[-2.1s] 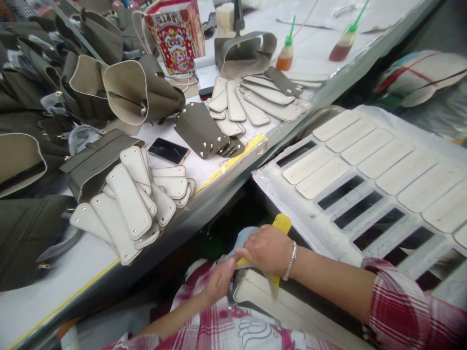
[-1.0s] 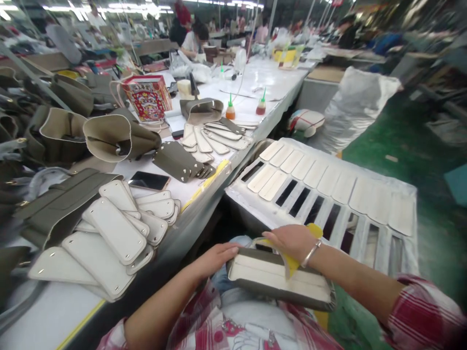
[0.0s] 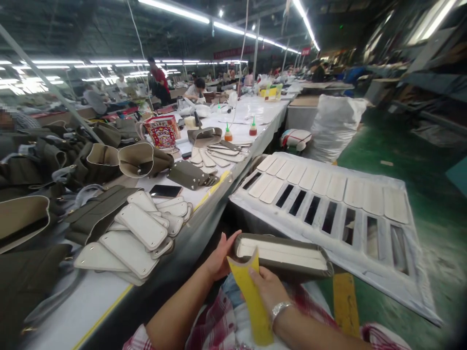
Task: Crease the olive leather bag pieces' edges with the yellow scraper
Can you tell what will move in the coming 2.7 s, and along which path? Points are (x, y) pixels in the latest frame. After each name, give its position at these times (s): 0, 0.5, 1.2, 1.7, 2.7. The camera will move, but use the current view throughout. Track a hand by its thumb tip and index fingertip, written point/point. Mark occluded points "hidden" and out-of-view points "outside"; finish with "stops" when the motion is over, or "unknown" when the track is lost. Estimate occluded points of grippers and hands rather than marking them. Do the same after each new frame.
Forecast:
yellow scraper: (253, 297) (235, 277) (250, 259) (247, 273) (311, 267)
olive leather bag: (281, 258) (281, 252) (289, 244) (294, 253) (265, 253)
left hand: (225, 232)/(242, 232) (234, 228)/(247, 230) (245, 225)/(251, 230) (264, 235)/(261, 234) (241, 232)/(246, 232)
right hand: (249, 264)/(244, 270) (242, 262)/(234, 274) (253, 249)/(248, 265) (247, 258)/(245, 270) (326, 250)/(315, 256)

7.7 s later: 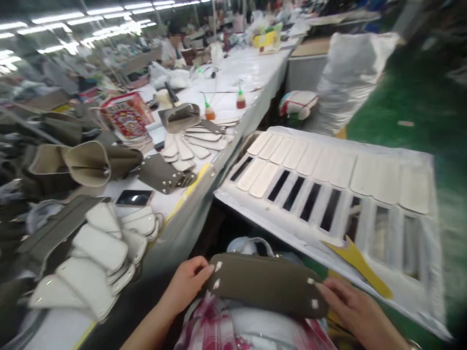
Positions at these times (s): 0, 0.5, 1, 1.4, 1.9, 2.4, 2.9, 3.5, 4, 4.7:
olive leather bag: (266, 284) (256, 282) (255, 283) (259, 284) (256, 284) (259, 279) (255, 277) (251, 282) (267, 289) (251, 280)
left hand: (211, 265)/(206, 278) (205, 264)/(202, 275) (206, 264)/(201, 274) (219, 265)/(220, 268) (311, 318)/(311, 272) (313, 311)/(312, 271) (316, 313)/(311, 274) (309, 308)/(316, 276) (240, 278)/(240, 262) (203, 269)/(197, 277)

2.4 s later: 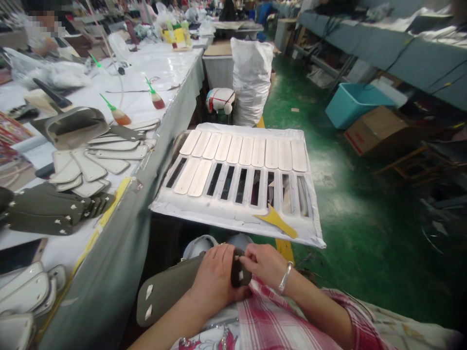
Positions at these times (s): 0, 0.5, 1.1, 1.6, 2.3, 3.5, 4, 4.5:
olive leather bag: (191, 282) (190, 281) (185, 289) (188, 292) (178, 289) (186, 290) (196, 289) (190, 299)
left hand: (242, 284)/(236, 250) (243, 284)/(236, 253) (234, 285)/(236, 254) (161, 295)/(161, 278) (125, 305)/(120, 318) (160, 270)/(166, 264) (182, 269)/(180, 270) (180, 274)/(182, 273)
right hand: (242, 258)/(251, 265) (242, 255)/(252, 258) (240, 259)/(248, 263) (231, 261)/(236, 244) (146, 319)/(142, 279) (202, 251)/(209, 249) (199, 255)/(213, 257) (183, 270)/(192, 268)

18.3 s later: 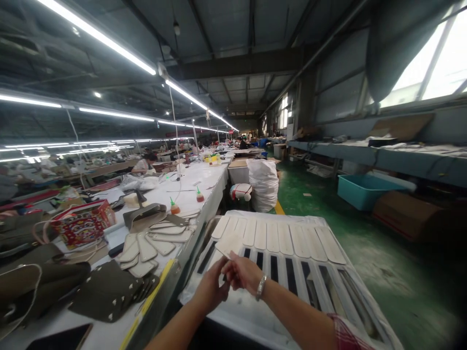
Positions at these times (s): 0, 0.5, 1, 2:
olive insert with white base: (226, 261) (236, 318) outside outside
left hand: (228, 282)/(231, 261) (214, 319)/(225, 299) unknown
right hand: (230, 253)/(223, 273) (296, 337)/(272, 280) outside/(250, 338) outside

